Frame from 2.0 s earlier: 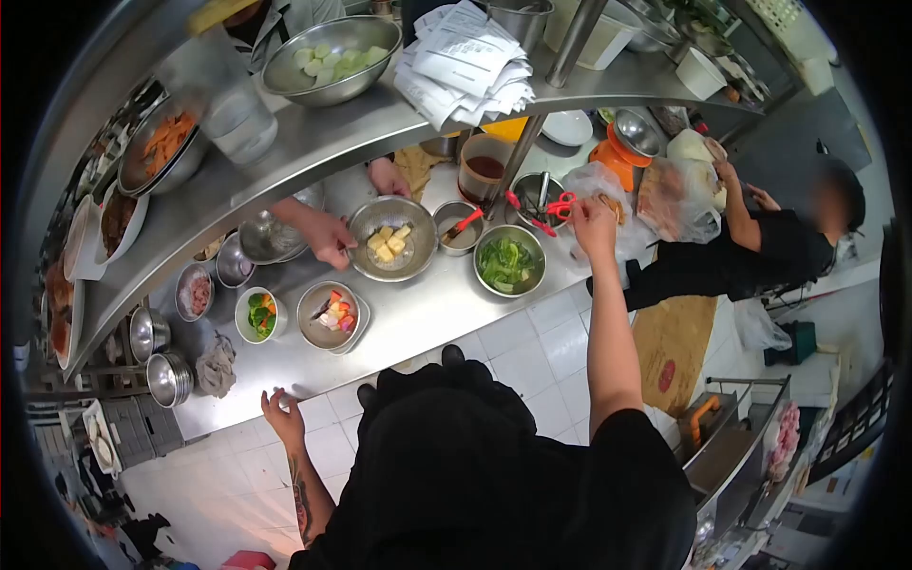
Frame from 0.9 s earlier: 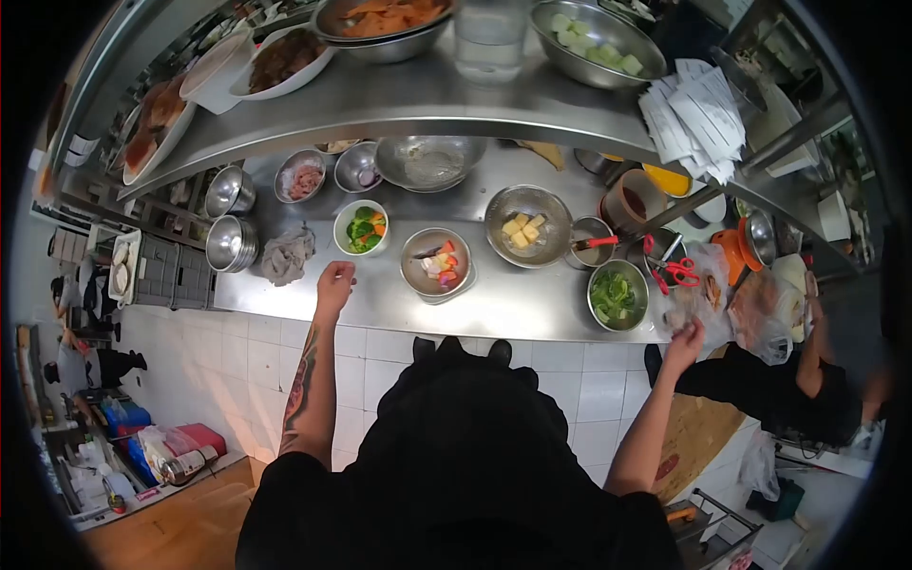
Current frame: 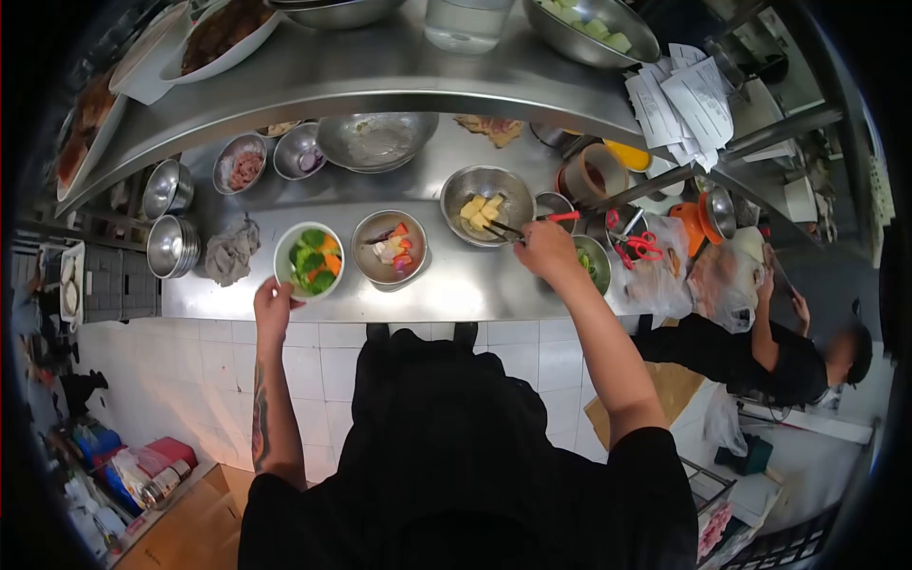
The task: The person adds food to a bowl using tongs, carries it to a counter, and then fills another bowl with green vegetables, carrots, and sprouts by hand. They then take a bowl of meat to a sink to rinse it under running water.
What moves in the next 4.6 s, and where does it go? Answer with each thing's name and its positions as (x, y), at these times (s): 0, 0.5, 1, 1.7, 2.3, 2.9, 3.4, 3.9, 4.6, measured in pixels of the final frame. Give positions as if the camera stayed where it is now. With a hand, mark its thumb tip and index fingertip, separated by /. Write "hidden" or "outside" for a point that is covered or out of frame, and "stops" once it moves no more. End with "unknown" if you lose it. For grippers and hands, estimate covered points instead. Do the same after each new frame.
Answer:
metal tongs: (506, 232) (515, 228) (467, 261) (527, 230) (512, 217) (510, 218) (514, 216) (498, 274) (500, 204)
white bowl of broccoli and carrots: (309, 262) (467, 294) (471, 276) stops
medium steel mixing bowl: (487, 205) (487, 205) (487, 205) (487, 205) (487, 205) (487, 205) (487, 205) (487, 205) (487, 181)
fried tofu cube: hidden hidden hidden hidden hidden hidden (490, 204) (460, 258) (459, 258)
left hand: (287, 278)/(292, 281) (444, 299)/(443, 301) (490, 269)/(483, 272) (372, 324)/(377, 316) (345, 327)/(351, 321) (344, 333)/(349, 327) (344, 336)/(349, 330) unknown
right hand: (520, 243)/(528, 241) (525, 240)/(534, 235) (502, 275)/(502, 277) (527, 238)/(532, 216) (520, 224)/(530, 208) (521, 224)/(530, 208) (529, 226)/(532, 220) (508, 284)/(513, 270) (509, 213)/(520, 204)

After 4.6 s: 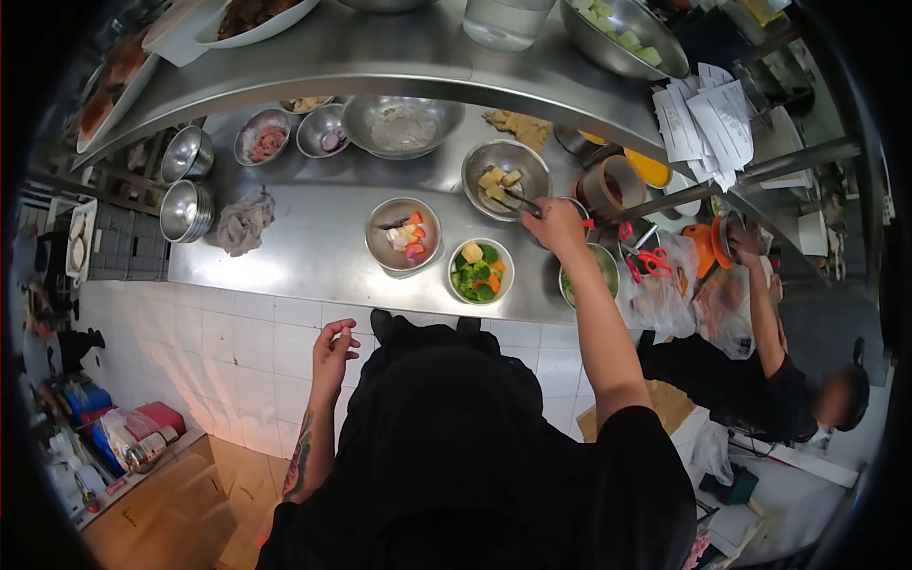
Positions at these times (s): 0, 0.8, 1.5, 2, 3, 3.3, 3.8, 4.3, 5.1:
metal tongs: (517, 204) (518, 268) (532, 178) (526, 243) (511, 175) (505, 179) (512, 213) (527, 210) (533, 234)
fried tofu cube: hidden hidden (511, 179) (485, 231) (465, 289) stops
fried tofu cube: hidden hidden hidden hidden (488, 179) (487, 180) (483, 201) (469, 264) (469, 264)
fried tofu cube: hidden hidden hidden hidden hidden hidden (495, 175) (495, 175) (500, 220)
right hand: (526, 213)/(537, 206) (518, 282)/(521, 266) (547, 183)/(550, 173) (546, 254)/(543, 244) (520, 184)/(526, 174) (513, 183)/(522, 173) (532, 223)/(532, 217) (540, 234)/(546, 219) (551, 242)/(551, 238)

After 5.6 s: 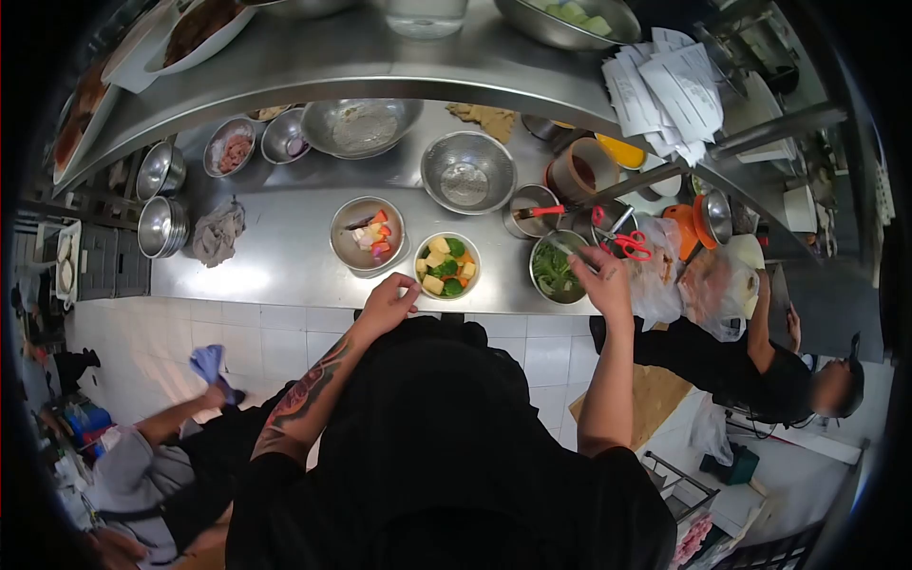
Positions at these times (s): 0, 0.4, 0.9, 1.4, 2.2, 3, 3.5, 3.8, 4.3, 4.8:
metal tongs: (567, 248) (564, 232) (611, 231) hidden hidden hidden hidden hidden hidden hidden
white bowl of broccoli and carrots: (447, 266) (440, 278) (378, 317) (181, 359) (147, 445) (76, 434) (73, 447) (70, 457) hidden hidden
fried tofu cube: (439, 247) (432, 258) (368, 292) (178, 343) (155, 449) (81, 436) (79, 449) (74, 460) hidden hidden
fried tofu cube: (422, 265) (414, 278) (353, 317) hidden hidden hidden hidden hidden hidden hidden
fried tofu cube: (433, 285) (426, 298) (365, 338) (195, 375) (167, 444) (89, 435) (84, 446) (78, 456) hidden hidden
fried tofu cube: (435, 259) (427, 271) (362, 308) (181, 355) (159, 450) (84, 438) (81, 450) (76, 460) hidden hidden
fried tofu cube: (467, 271) (462, 280) (405, 315) (196, 346) (153, 431) (79, 424) (76, 438) (70, 450) hidden hidden
left hand: (418, 283)/(414, 282) (414, 287)/(415, 287) (350, 328)/(355, 318) (186, 374)/(187, 366) (168, 452)/(170, 453) (90, 441)/(91, 441) (85, 451)/(86, 451) (80, 461)/(81, 460) (63, 444)/(65, 445) (87, 439)/(91, 441)
right hand: (570, 260)/(577, 250) (566, 237)/(575, 231) (629, 233)/(639, 231) (296, 280)/(297, 271) (66, 381)/(66, 378) (66, 352)/(68, 347) (50, 381)/(51, 377) (68, 366)/(70, 363) (66, 357)/(68, 355) (52, 347)/(53, 345)

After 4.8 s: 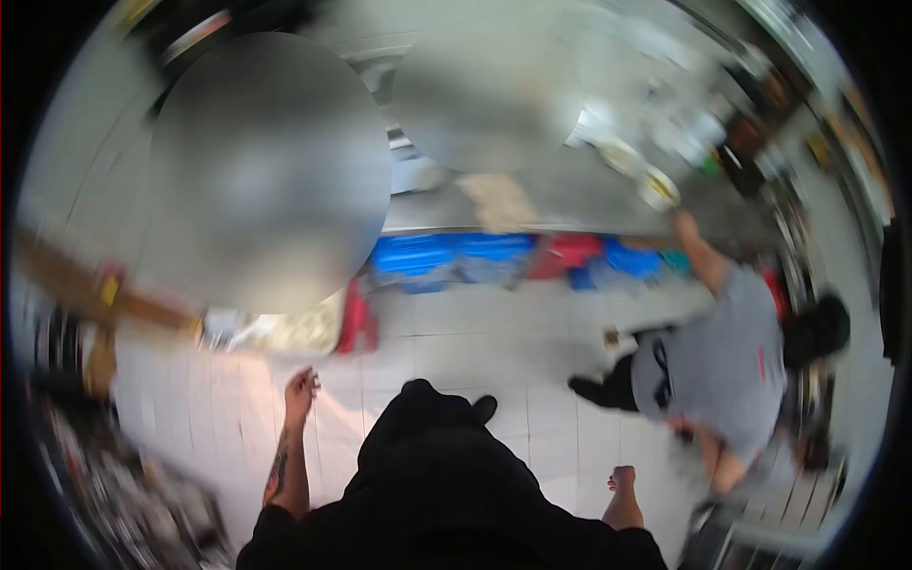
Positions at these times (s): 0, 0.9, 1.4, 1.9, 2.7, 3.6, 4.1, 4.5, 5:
small steel bowl of pale chunks: (137, 553) (137, 553) (137, 553) (137, 553) (137, 553) (140, 549) (147, 558) (152, 566) (152, 566)
small steel bowl of red onion: (124, 532) (124, 532) (124, 532) (124, 532) (124, 532) (124, 532) (124, 532) (130, 541) (135, 549)
left hand: (312, 372)/(312, 366) (210, 503)/(210, 504) (164, 495)/(160, 495) (197, 510)/(202, 511) (121, 478)/(121, 478) (142, 555)/(144, 556) (144, 553)/(149, 553) (130, 539)/(132, 538) (121, 514)/(123, 519)
right hand: (617, 467)/(611, 471) (324, 426)/(331, 422) (181, 390)/(184, 389) (187, 375)/(191, 374) (107, 372)/(110, 371) (98, 394)/(100, 392) (91, 414)/(93, 413) (89, 415)/(92, 413) (95, 410)/(98, 410)

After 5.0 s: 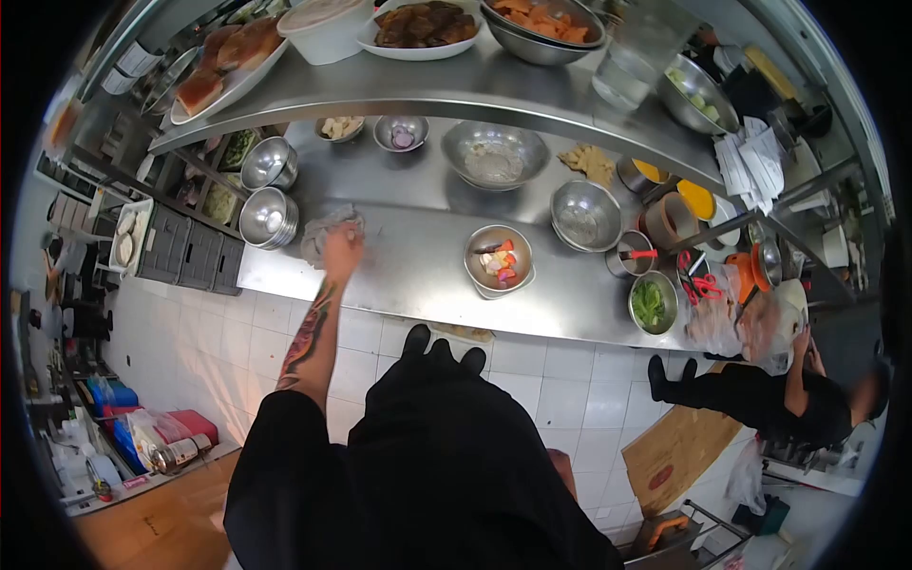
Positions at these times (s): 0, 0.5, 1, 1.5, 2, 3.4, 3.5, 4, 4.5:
small shiny steel bowl: (265, 218) (265, 218) (265, 218) (261, 211) (212, 209) (217, 86) (216, 84) (203, 89) (211, 81)
left hand: (358, 231)/(352, 221) (334, 268)/(327, 255) (288, 359)/(289, 355) (170, 345)/(172, 343) (165, 290)/(168, 289) (179, 112)/(177, 109) (178, 114)/(176, 111) (168, 109)/(164, 108) (189, 77)/(189, 75)
right hand: (546, 446)/(545, 442) (538, 345)/(536, 353) (289, 270)/(293, 272) (270, 190)/(271, 183) (214, 208)/(210, 210) (222, 71)/(221, 72) (220, 69)/(220, 70) (207, 75)/(208, 75) (215, 67)/(216, 67)

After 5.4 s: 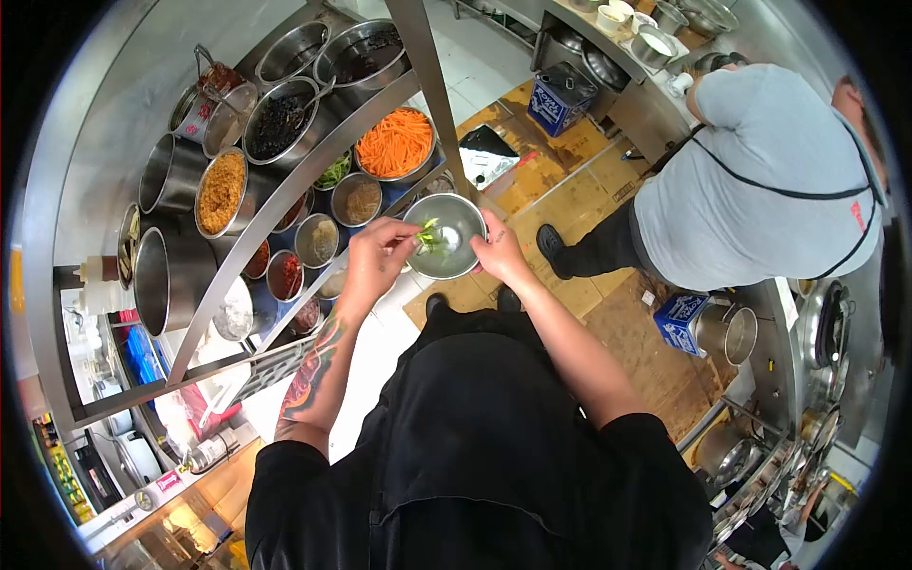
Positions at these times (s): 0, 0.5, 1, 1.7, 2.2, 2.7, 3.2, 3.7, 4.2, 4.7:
small shiny steel bowl: (445, 235) (433, 236) (418, 244) (398, 244) (413, 255) (437, 262) (444, 230) (427, 197) (431, 204) (435, 250)
bunch of green vegetable strips: (426, 235) (411, 232) (394, 237) (426, 235) (419, 247) (445, 257) (452, 233) (436, 201) (443, 200) (448, 242)
bunch of carrot strips: hidden hidden hidden hidden hidden hidden (384, 143) (396, 174) (429, 211) (435, 253)
left hand: (414, 238)/(416, 225) (398, 228)/(401, 221) (385, 234)/(381, 231) (409, 230)/(409, 228) (328, 208)/(333, 205) (342, 144)/(336, 135) (395, 135)/(388, 129) (387, 163)/(390, 154) (410, 197)/(414, 180) (373, 215)/(373, 207)
right hand: (476, 233)/(472, 212) (464, 233)/(460, 209) (445, 238)/(436, 218) (415, 245)/(413, 238) (434, 254)/(429, 229) (468, 252)/(448, 229) (481, 222)/(476, 176) (461, 193)/(467, 154) (459, 198)/(462, 162) (463, 238)/(458, 214)

